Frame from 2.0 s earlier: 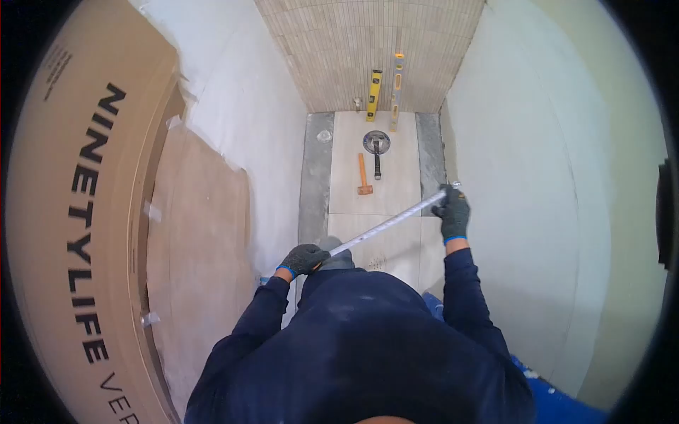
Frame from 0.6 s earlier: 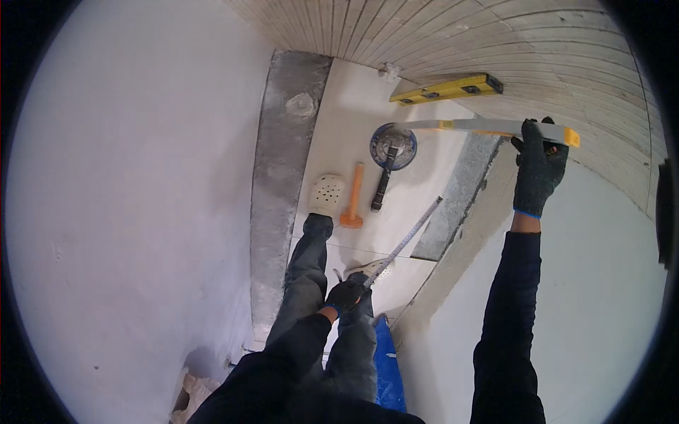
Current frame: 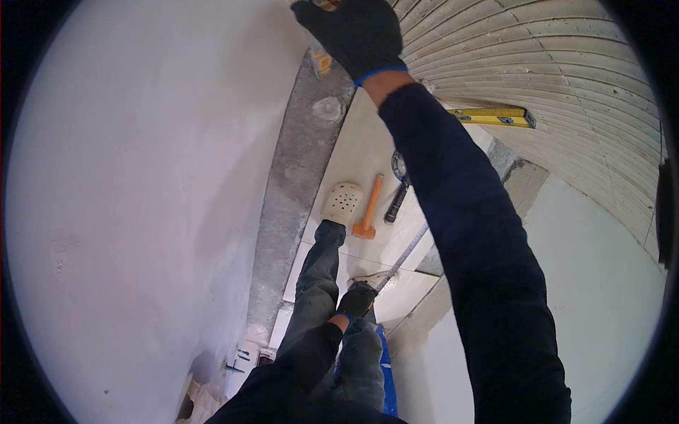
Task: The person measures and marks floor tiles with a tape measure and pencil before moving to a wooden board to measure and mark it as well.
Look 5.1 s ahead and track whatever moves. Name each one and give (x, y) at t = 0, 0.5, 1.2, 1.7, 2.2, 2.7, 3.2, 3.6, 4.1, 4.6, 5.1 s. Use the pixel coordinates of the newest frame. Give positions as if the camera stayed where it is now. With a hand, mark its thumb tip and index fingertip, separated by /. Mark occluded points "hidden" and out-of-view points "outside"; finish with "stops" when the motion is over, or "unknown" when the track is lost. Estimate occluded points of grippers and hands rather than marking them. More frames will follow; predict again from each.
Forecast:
orange and black tape measure: (372, 294) (374, 295) (375, 291) (352, 268) (389, 240) (421, 144) (431, 122) (438, 122) stops
silver and orange spirit level: (323, 37) (322, 20) stops
yellow spirit level: (484, 117) (484, 117) (353, 73) (328, 65) stops
red pencil: hidden hidden hidden (451, 200) (433, 224) (419, 241) (409, 254) hidden hidden hidden (405, 246)
left hand: (371, 300)/(371, 297) (376, 295)/(371, 301) (377, 290)/(372, 298) (355, 263)/(355, 262) (385, 238)/(379, 236) (425, 148)/(416, 141) (436, 125)/(428, 119) (441, 124)/(434, 118) (445, 116)/(440, 111) (447, 124)/(441, 118) (442, 120)/(437, 115)
right hand: (301, 1)/outside (488, 151)/(500, 116) (355, 70)/(377, 51) (435, 183)/(457, 176) (414, 242)/(422, 233) (379, 265)/(377, 258) (411, 247)/(399, 248) (412, 245)/(400, 245) (408, 243)/(397, 247) (414, 239)/(403, 238) (407, 237)/(395, 240)

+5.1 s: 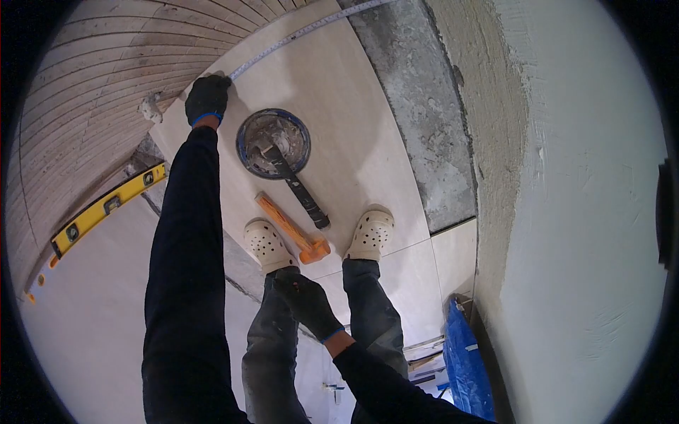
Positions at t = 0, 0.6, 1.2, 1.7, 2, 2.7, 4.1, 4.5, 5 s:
orange and black tape measure: (226, 79) (226, 80) (228, 80) (239, 151) (311, 258) (359, 274) (355, 264) (356, 263) (364, 259)
red pencil: (296, 285) (297, 284) (298, 283) (340, 302) (363, 311) (396, 323) (406, 332) stops
left hand: (226, 80)/(221, 81) (226, 83)/(223, 80) (227, 81)/(223, 80) (237, 154)/(239, 150) (309, 262)/(307, 259) (360, 278)/(356, 277) (358, 266)/(350, 266) (360, 264)/(350, 265) (369, 260)/(358, 260)
right hand: (276, 284)/(285, 282) (279, 280)/(285, 274) (282, 281)/(283, 274) (293, 285)/(291, 277) (353, 301)/(351, 289) (394, 316)/(392, 309) (406, 324)/(400, 318) stops

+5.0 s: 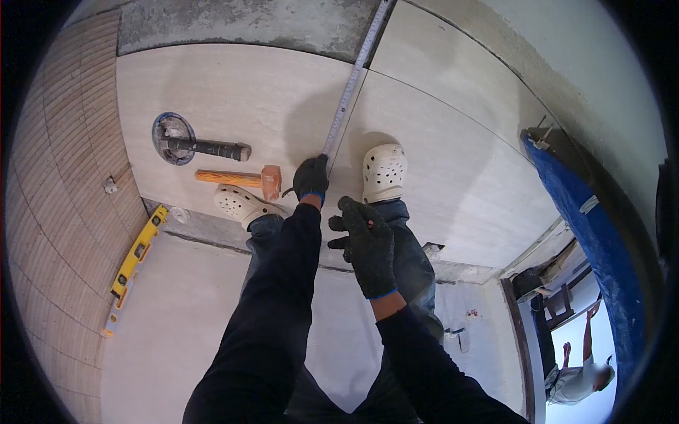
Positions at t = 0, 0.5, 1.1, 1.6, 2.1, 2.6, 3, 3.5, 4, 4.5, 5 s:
orange and black tape measure: (323, 159) (334, 116) (317, 117) (184, 95) stops
red pencil: (370, 224) (373, 222) (355, 220) (295, 205) (285, 198) (286, 201) (284, 199) (282, 196) stops
left hand: (323, 155)/(322, 165) (336, 113)/(332, 126) (314, 120)/(315, 126) (182, 92)/(188, 103) (183, 94)/(186, 100) (184, 91)/(188, 98) stops
right hand: (350, 209)/(343, 205) (353, 203)/(344, 203) (326, 200)/(324, 199) (268, 193)/(274, 193) (260, 189)/(266, 189) (264, 191)/(267, 192) (260, 190)/(266, 191) (259, 188)/(265, 189) (257, 185)/(265, 187) stops

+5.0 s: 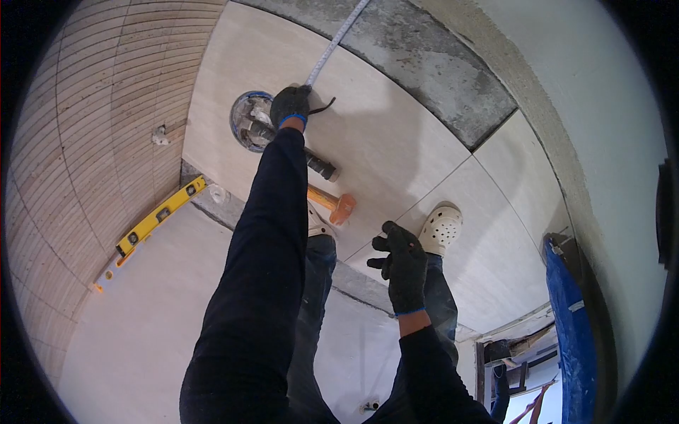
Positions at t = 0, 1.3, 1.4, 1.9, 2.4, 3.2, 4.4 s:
orange and black tape measure: (306, 89) (306, 87) (306, 87) (309, 94) (434, 183) (426, 177) (433, 179)
red pencil: (412, 246) (408, 249) (409, 250) (434, 256) (457, 261) (476, 265) (469, 261)
left hand: (307, 87)/(300, 95) (306, 85)/(300, 93) (307, 85)/(300, 93) (315, 97)/(310, 98) (436, 184)/(428, 185) (427, 184)/(417, 184) (436, 182)/(426, 182)
right hand: (393, 231)/(387, 228) (390, 234)/(383, 231) (393, 234)/(384, 232) (402, 239)/(392, 236) (448, 241)/(439, 237) (472, 246)/(461, 241) (463, 245)/(454, 239)

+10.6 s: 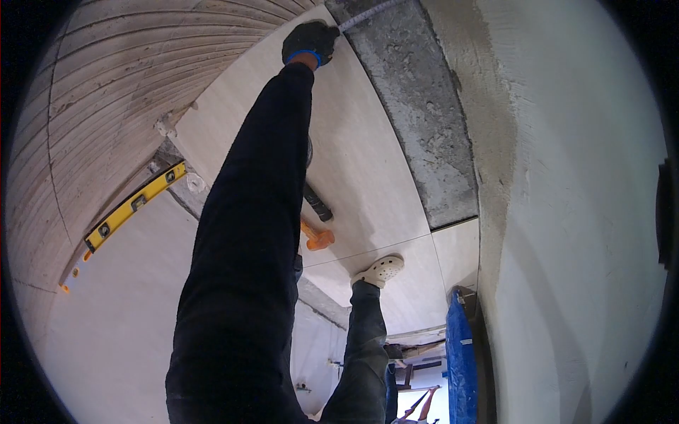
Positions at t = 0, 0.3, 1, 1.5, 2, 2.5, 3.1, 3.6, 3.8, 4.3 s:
orange and black tape measure: hidden (340, 62) outside outside outside outside outside outside outside outside

